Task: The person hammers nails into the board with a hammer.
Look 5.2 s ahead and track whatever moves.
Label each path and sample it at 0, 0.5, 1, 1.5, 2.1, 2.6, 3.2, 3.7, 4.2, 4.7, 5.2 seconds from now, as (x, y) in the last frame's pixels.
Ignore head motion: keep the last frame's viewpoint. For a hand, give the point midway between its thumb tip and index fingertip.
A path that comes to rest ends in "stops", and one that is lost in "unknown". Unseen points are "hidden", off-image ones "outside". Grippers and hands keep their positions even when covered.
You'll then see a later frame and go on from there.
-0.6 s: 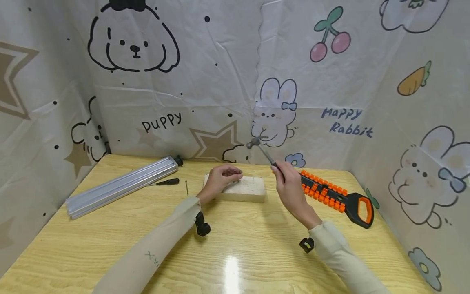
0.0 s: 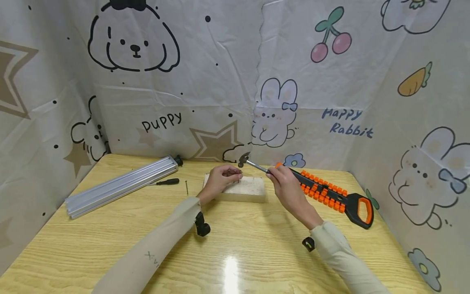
claw hammer: (258, 167) (257, 170) (267, 157) (260, 165) (257, 169) (257, 171) (262, 171) (266, 170) (267, 172) (269, 170) (270, 169)
metal nail: (187, 187) (187, 187) (187, 187) (187, 187) (187, 187) (187, 187) (186, 188) (186, 189) (192, 179) (199, 168) (230, 164)
left hand: (241, 174) (241, 174) (241, 174) (241, 174) (241, 174) (241, 171) (212, 163) (188, 183) (184, 190) (202, 163) (229, 156)
right hand: (265, 174) (265, 177) (272, 168) (266, 173) (264, 175) (265, 177) (268, 178) (272, 178) (273, 179) (275, 178) (276, 177)

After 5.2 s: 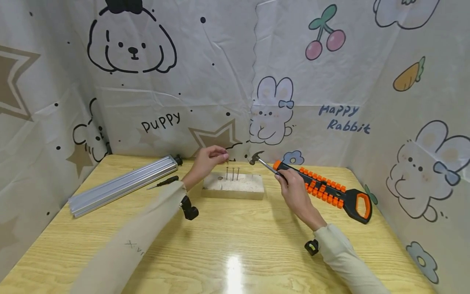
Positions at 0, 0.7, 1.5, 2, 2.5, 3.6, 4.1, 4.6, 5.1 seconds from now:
metal nail: (228, 162) (242, 174) stops
left hand: (228, 154) (244, 169) (245, 170) (245, 170) (245, 170) (244, 171) (245, 172) (246, 167) (246, 169)

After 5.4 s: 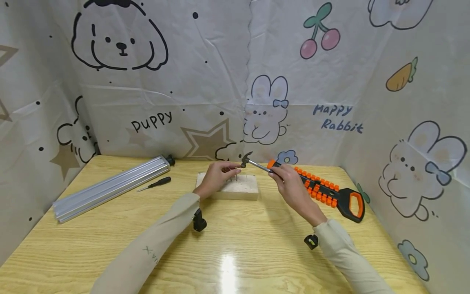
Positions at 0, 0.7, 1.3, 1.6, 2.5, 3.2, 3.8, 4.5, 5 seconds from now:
claw hammer: (260, 167) (259, 165) (262, 155) (257, 164) (262, 154) (254, 168) (266, 149) (254, 168) (255, 167)
right hand: (267, 173) (266, 173) (266, 167) (263, 172) (265, 166) (261, 175) (268, 163) (262, 175) (262, 174)

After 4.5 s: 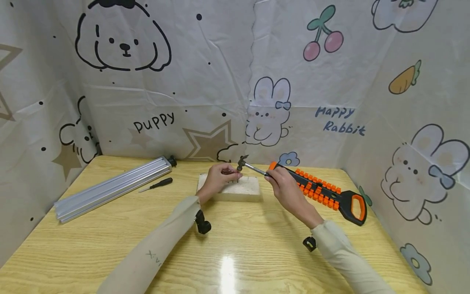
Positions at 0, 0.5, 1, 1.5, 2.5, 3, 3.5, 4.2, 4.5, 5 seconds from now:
claw hammer: (256, 170) (257, 168) (255, 168) (259, 158) (252, 166) (252, 166) (251, 170) (253, 169) (254, 167) (253, 164)

